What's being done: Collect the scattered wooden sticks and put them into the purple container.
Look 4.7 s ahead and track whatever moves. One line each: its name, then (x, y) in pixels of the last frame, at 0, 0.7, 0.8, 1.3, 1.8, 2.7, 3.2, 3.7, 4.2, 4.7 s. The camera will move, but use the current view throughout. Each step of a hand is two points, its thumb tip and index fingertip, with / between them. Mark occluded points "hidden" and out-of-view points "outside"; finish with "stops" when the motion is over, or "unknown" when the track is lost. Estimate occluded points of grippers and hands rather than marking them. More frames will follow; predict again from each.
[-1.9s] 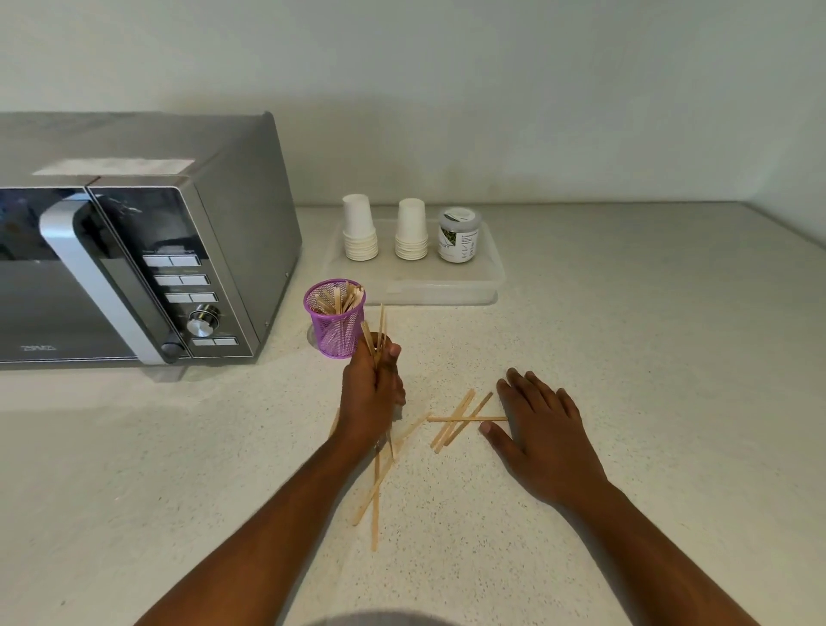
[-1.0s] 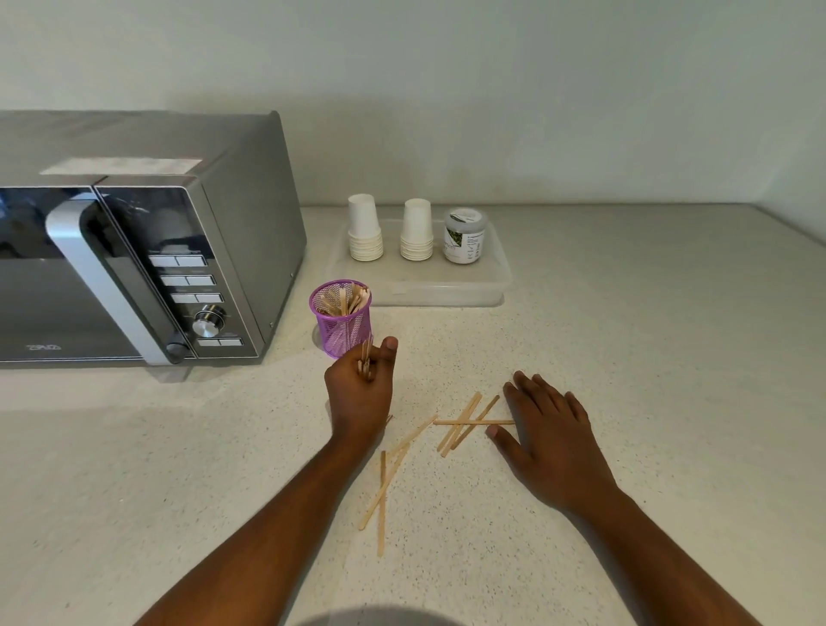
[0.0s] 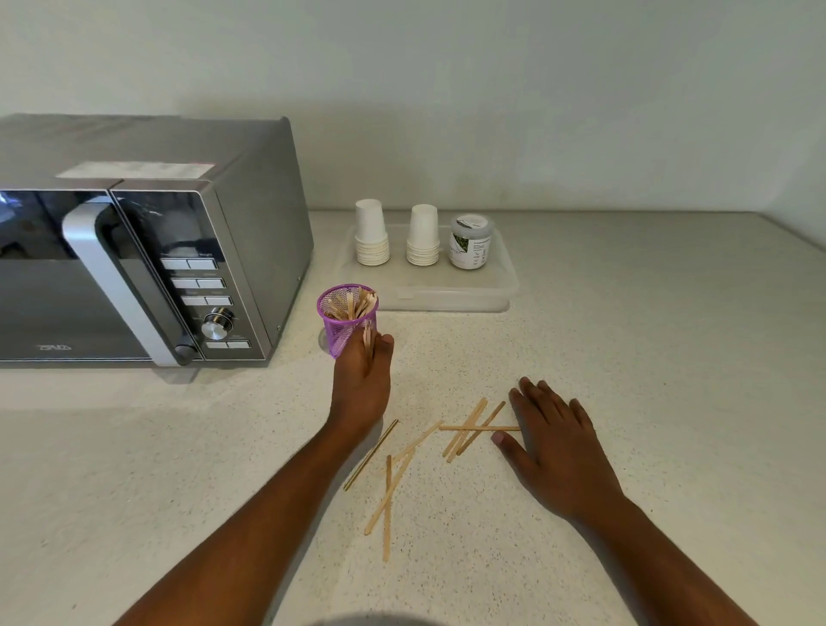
small bunch of wooden sticks: (368, 342) (308, 226) (311, 228) (341, 299) hidden hidden hidden hidden hidden hidden
bunch of wooden stir sticks: (423, 447) (423, 447) (423, 447) (423, 447) (423, 447) (423, 447) (457, 427) (471, 419) (454, 414) (436, 398)
left hand: (384, 332)/(384, 324) (318, 209)/(331, 229) (321, 210)/(335, 232) (326, 238)/(346, 260) (365, 289)/(366, 272) (413, 521)/(334, 431) (451, 441)/(446, 393) (476, 424)/(458, 410) (438, 422)/(437, 411) (429, 403)/(424, 393)

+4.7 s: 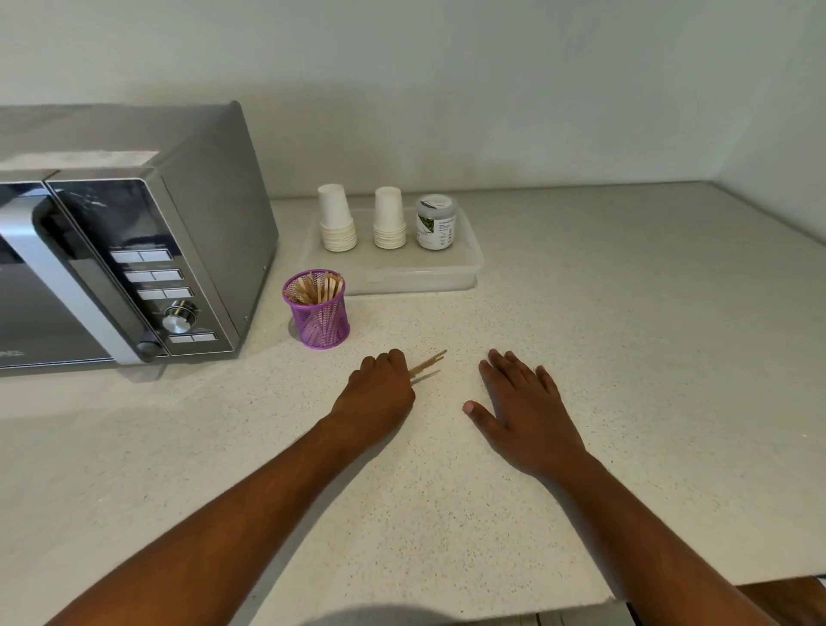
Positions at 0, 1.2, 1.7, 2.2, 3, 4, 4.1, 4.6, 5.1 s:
bunch of wooden stir sticks: (407, 374) (360, 360) (367, 377) (312, 297) (321, 280) hidden hidden hidden hidden
left hand: (401, 380)/(396, 372) (371, 354)/(376, 363) (376, 360)/(383, 374) (306, 267)/(325, 298) (302, 246)/(320, 236) (354, 297)/(347, 250) (353, 305)/(347, 264) (352, 301)/(319, 241) (362, 317)/(339, 262)

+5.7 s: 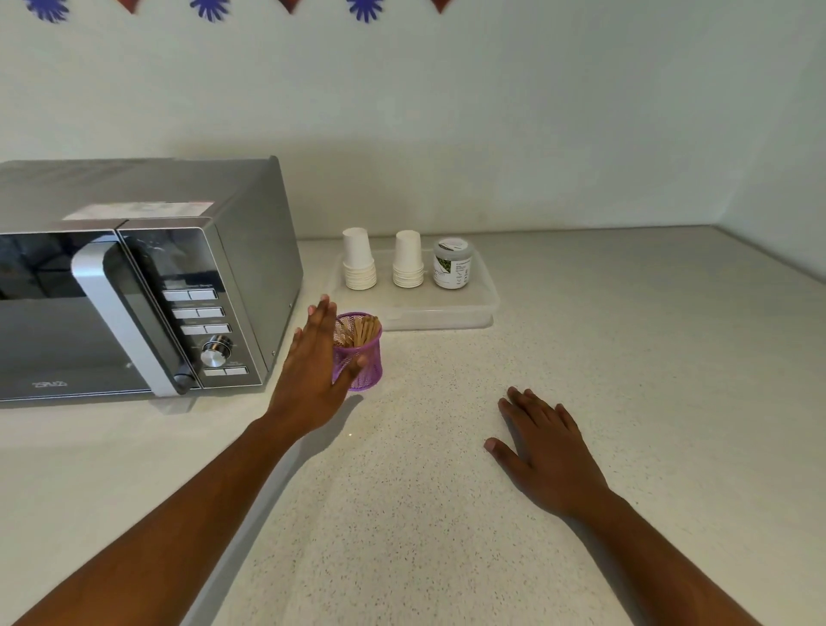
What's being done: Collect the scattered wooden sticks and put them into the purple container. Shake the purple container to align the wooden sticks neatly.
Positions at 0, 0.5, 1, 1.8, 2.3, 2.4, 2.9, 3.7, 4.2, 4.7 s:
purple mesh container: (357, 351) (357, 351) (357, 351) (357, 351) (354, 352) (358, 358) (427, 430) (432, 435) stops
left hand: (366, 356)/(335, 303) (359, 435)/(320, 390) (361, 440)/(324, 393) (363, 437)/(324, 389) (362, 435)/(320, 388) (361, 431)/(316, 383) (434, 482)/(392, 392) (445, 475)/(413, 398) (451, 474)/(414, 394) (451, 463)/(416, 393)
right hand: (493, 437)/(505, 397) (421, 424)/(437, 371) (332, 359)/(339, 318) (333, 362)/(338, 313) (336, 367)/(379, 307) (340, 376)/(380, 314) (405, 466)/(436, 397) (411, 473)/(440, 400) (415, 464)/(442, 394) (413, 461)/(440, 395)

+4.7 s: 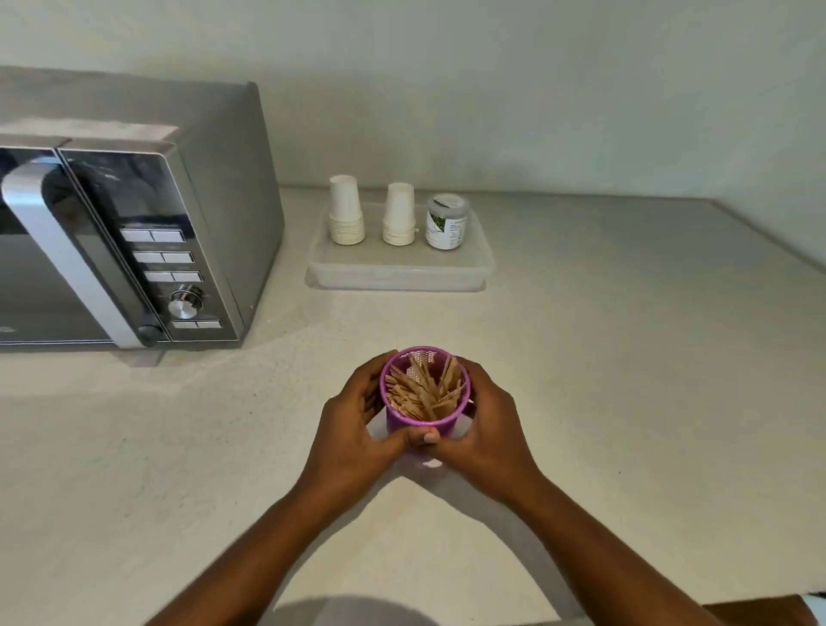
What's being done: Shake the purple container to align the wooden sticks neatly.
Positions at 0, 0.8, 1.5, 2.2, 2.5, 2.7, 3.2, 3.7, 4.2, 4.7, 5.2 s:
left hand: (442, 431)/(408, 356) (443, 434)/(411, 360) (447, 431)/(410, 359) (420, 440)/(380, 365) (433, 426)/(404, 353) (422, 422)/(403, 360) (426, 432)/(403, 367) (432, 431)/(396, 367) (421, 424)/(404, 358) (426, 426)/(395, 374) (420, 437)/(399, 367)
right hand: (401, 427)/(432, 359) (401, 436)/(431, 365) (408, 430)/(437, 360) (444, 431)/(463, 360) (419, 429)/(439, 359) (423, 425)/(435, 368) (425, 426)/(431, 374) (428, 416)/(430, 366) (410, 426)/(431, 364) (427, 422)/(429, 371) (402, 444)/(420, 374)

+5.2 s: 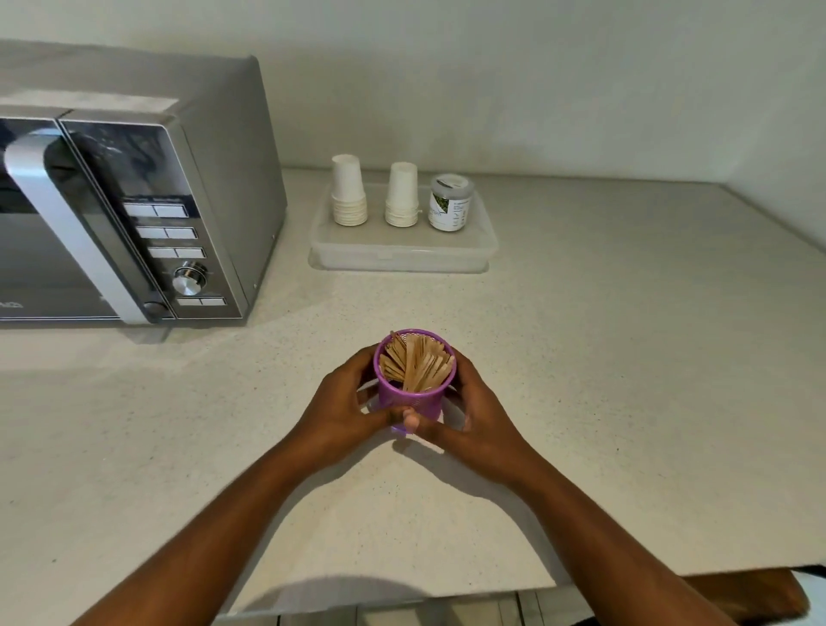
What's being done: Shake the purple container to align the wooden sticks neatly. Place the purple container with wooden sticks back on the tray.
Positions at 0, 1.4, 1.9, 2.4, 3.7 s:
purple mesh container: (414, 377) (421, 376) (417, 351) (388, 258) (358, 216)
left hand: (422, 412)/(401, 344) (430, 418)/(407, 344) (422, 385)/(403, 325) (387, 284)/(372, 233) (366, 230)/(347, 193)
right hand: (404, 418)/(422, 351) (409, 406)/(432, 345) (394, 384)/(425, 323) (365, 273)/(392, 231) (348, 237)/(355, 207)

